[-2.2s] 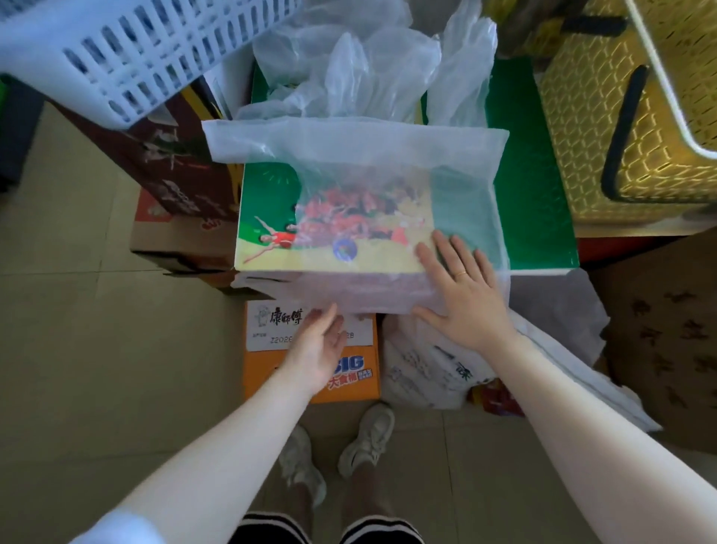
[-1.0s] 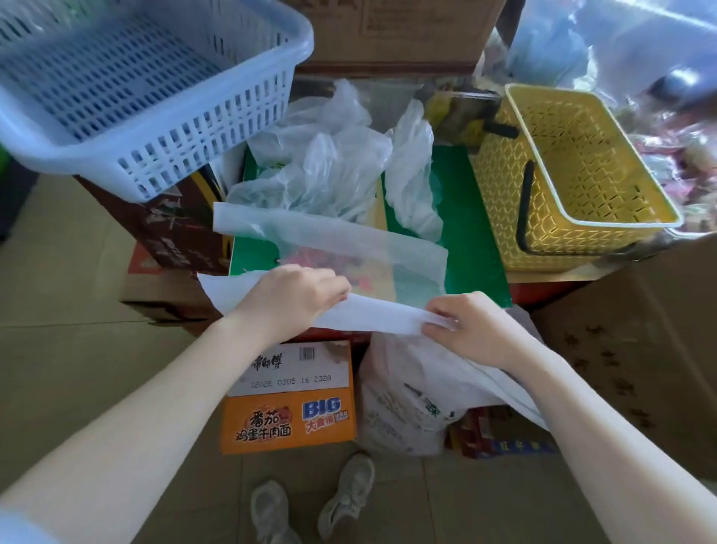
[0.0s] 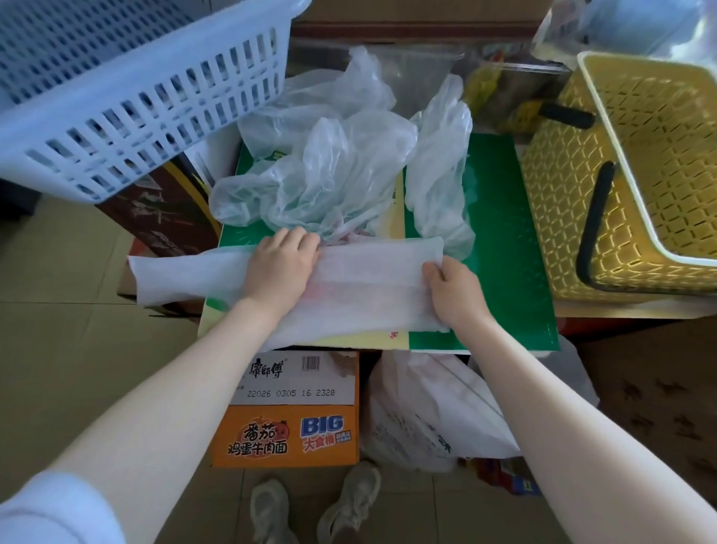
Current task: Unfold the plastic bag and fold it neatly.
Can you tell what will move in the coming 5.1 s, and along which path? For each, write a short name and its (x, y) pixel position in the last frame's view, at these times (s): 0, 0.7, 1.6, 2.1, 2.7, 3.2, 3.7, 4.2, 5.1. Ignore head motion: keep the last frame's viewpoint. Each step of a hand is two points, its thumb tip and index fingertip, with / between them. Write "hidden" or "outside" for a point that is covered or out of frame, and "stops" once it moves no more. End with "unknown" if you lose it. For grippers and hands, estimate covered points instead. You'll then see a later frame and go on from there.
translucent white plastic bag: (336, 289) (329, 295) (327, 297) (318, 297) (333, 297) (370, 306) (405, 308) (398, 306) (398, 345)
left hand: (314, 251)/(304, 252) (334, 311)/(312, 238) (324, 326)/(306, 241) (412, 290)/(411, 256) (304, 296)/(285, 245) (342, 320)/(339, 279) (366, 303)/(349, 249) (329, 285)/(293, 236) (345, 348)/(335, 338)
right hand: (429, 261)/(426, 281) (434, 257)/(446, 269) (353, 287)/(376, 246) (407, 284)/(414, 245) (406, 279)/(417, 249) (458, 283)/(467, 283) (371, 298)/(380, 255) (440, 287)/(460, 251) (392, 295)/(398, 294)

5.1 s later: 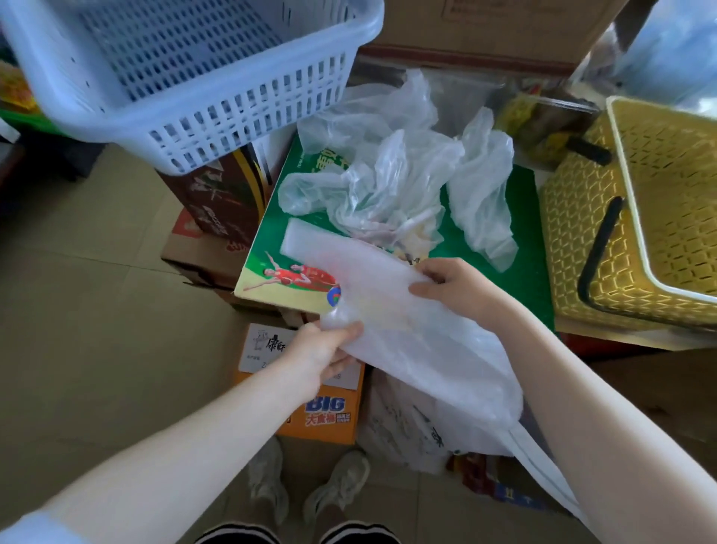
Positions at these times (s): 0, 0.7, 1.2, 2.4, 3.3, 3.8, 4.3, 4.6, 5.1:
translucent white plastic bag: (409, 331) (387, 297) (386, 304) (407, 321) (425, 276) (407, 281) (402, 284) (394, 277) (396, 278)
left hand: (363, 326)/(355, 317) (321, 315)/(328, 318) (337, 330)/(357, 327) (397, 268)/(384, 239) (408, 208)/(401, 208) (405, 306)/(405, 275) (397, 299)/(380, 277) (397, 294)/(398, 242) (372, 327)/(371, 286)
right hand: (410, 287)/(415, 288) (432, 300)/(421, 297) (409, 358)/(388, 343) (441, 321)/(449, 350) (464, 274)/(459, 277) (451, 255)/(440, 279) (436, 253)/(450, 270) (399, 291)/(416, 264) (408, 288)/(443, 257)

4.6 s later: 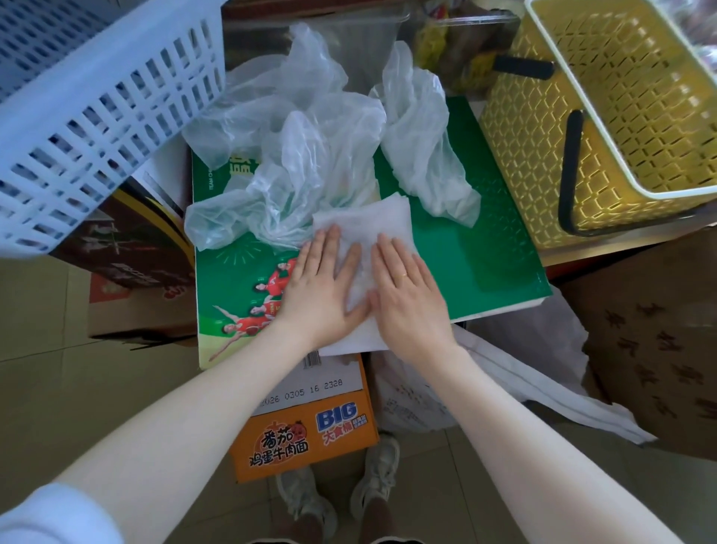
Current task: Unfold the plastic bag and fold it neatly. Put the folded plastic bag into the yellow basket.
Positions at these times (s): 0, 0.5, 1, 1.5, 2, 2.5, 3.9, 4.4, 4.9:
translucent white plastic bag: (365, 275) (366, 273) (372, 272) (376, 296) (367, 280) (372, 280) (424, 251) (597, 145) (650, 156)
left hand: (376, 293)/(355, 234) (362, 339)/(343, 291) (346, 330)/(355, 316) (334, 283)/(332, 297) (323, 266)/(315, 271) (351, 309)/(339, 248) (420, 216)/(412, 201) (466, 184)/(444, 136) (472, 179)/(460, 185)
right hand: (376, 288)/(383, 251) (383, 279)/(409, 233) (392, 267)/(393, 229) (400, 313)/(397, 297) (415, 255)/(417, 277) (425, 250)/(431, 234) (447, 243)/(451, 234) (637, 146)/(620, 138) (679, 69)/(650, 66)

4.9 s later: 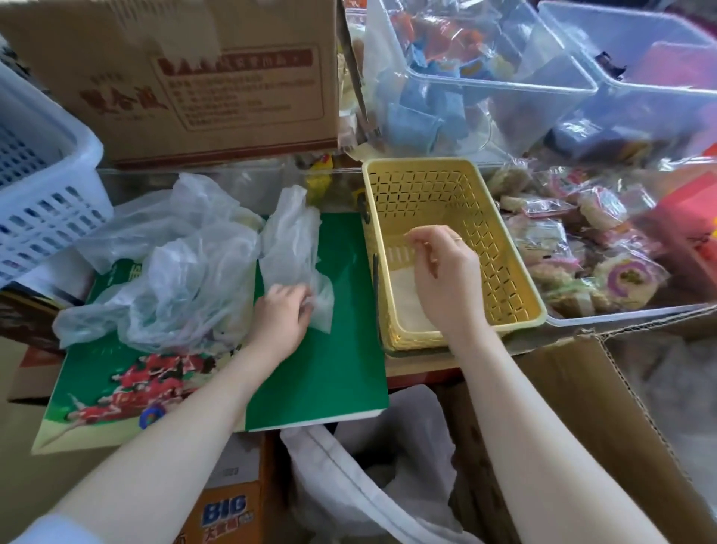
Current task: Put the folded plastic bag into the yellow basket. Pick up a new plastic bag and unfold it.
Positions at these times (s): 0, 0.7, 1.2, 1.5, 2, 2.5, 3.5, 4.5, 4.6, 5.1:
translucent white plastic bag: (295, 256) (206, 484) (104, 496) outside outside outside outside outside outside outside
left hand: (310, 297)/(305, 299) (161, 459)/(167, 393) outside/(7, 478) outside outside outside outside outside outside outside
right hand: (418, 239)/(405, 233) (170, 398)/(144, 402) (131, 451)/(165, 393) outside outside outside (119, 497)/(112, 484) (32, 456)/(66, 482) (123, 451)/(135, 456) outside

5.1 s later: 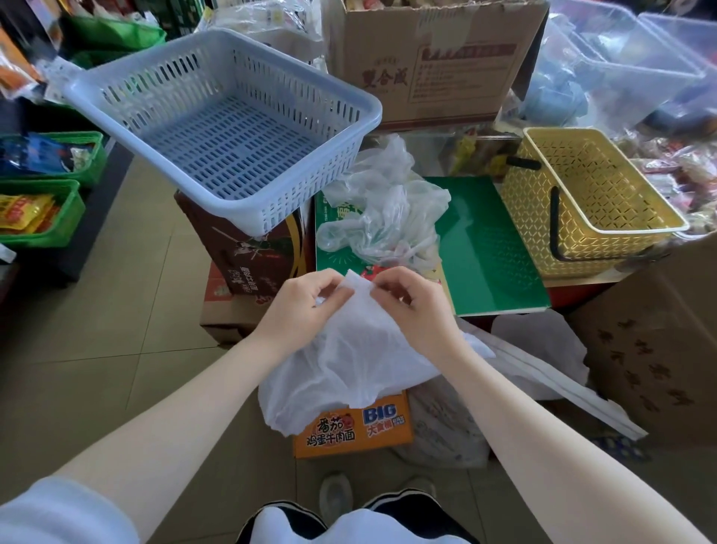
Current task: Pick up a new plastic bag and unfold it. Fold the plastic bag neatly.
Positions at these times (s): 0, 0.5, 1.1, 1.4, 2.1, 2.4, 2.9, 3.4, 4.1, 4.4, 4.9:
translucent white plastic bag: (353, 353) (377, 340) (408, 363) (411, 338) (390, 340) (374, 333) (377, 351) (375, 352) (427, 296) (468, 167) (425, 260)
left hand: (354, 286)/(350, 299) (317, 296)/(334, 314) (294, 332)/(307, 326) (273, 339)/(280, 332) (405, 301)/(401, 296) (354, 270)/(361, 282) (322, 301)/(308, 278) (348, 276)/(353, 292) (342, 255)/(358, 262) (386, 120)/(390, 131) (396, 266)/(409, 263)
right hand: (372, 290)/(369, 281) (419, 298)/(427, 296) (477, 281)/(481, 299) (484, 264)/(482, 267) (403, 268)/(404, 278) (421, 325)/(434, 328) (428, 291)/(433, 295) (441, 336)/(450, 338) (522, 268)/(535, 285) (605, 115)/(600, 116) (511, 297)/(498, 293)

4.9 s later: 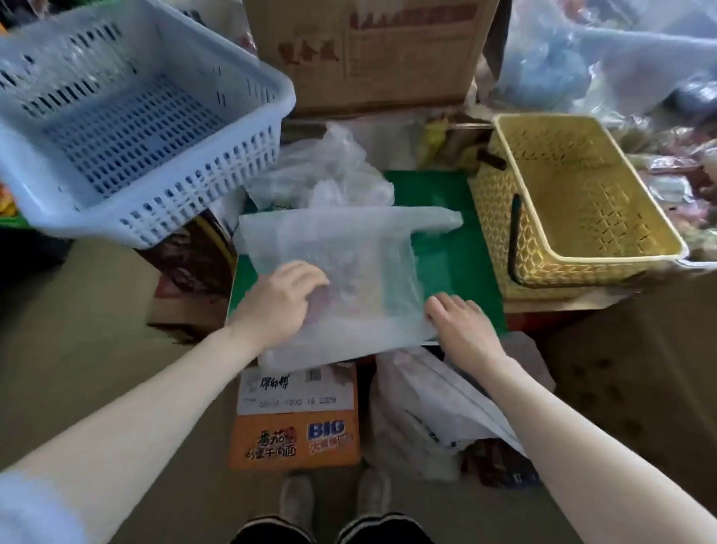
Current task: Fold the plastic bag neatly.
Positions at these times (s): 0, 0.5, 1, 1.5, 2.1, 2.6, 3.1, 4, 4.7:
translucent white plastic bag: (342, 283) (338, 279) (362, 292) (364, 282) (359, 286) (357, 293) (327, 312) (316, 323) (328, 319)
left hand: (293, 293)/(319, 286) (414, 356)/(405, 299) (422, 334)/(430, 331) (433, 334)/(430, 316) (385, 323)/(373, 281) (301, 270)/(285, 262) (253, 284)/(249, 271) (337, 301)/(337, 284) (357, 282)/(334, 295)
right hand: (448, 330)/(436, 322) (473, 338)/(473, 327) (512, 347)/(512, 342) (510, 341)/(505, 325) (469, 350)/(486, 331) (325, 236)/(325, 210) (306, 250)/(316, 248) (385, 303)/(403, 305) (435, 300)/(454, 307)

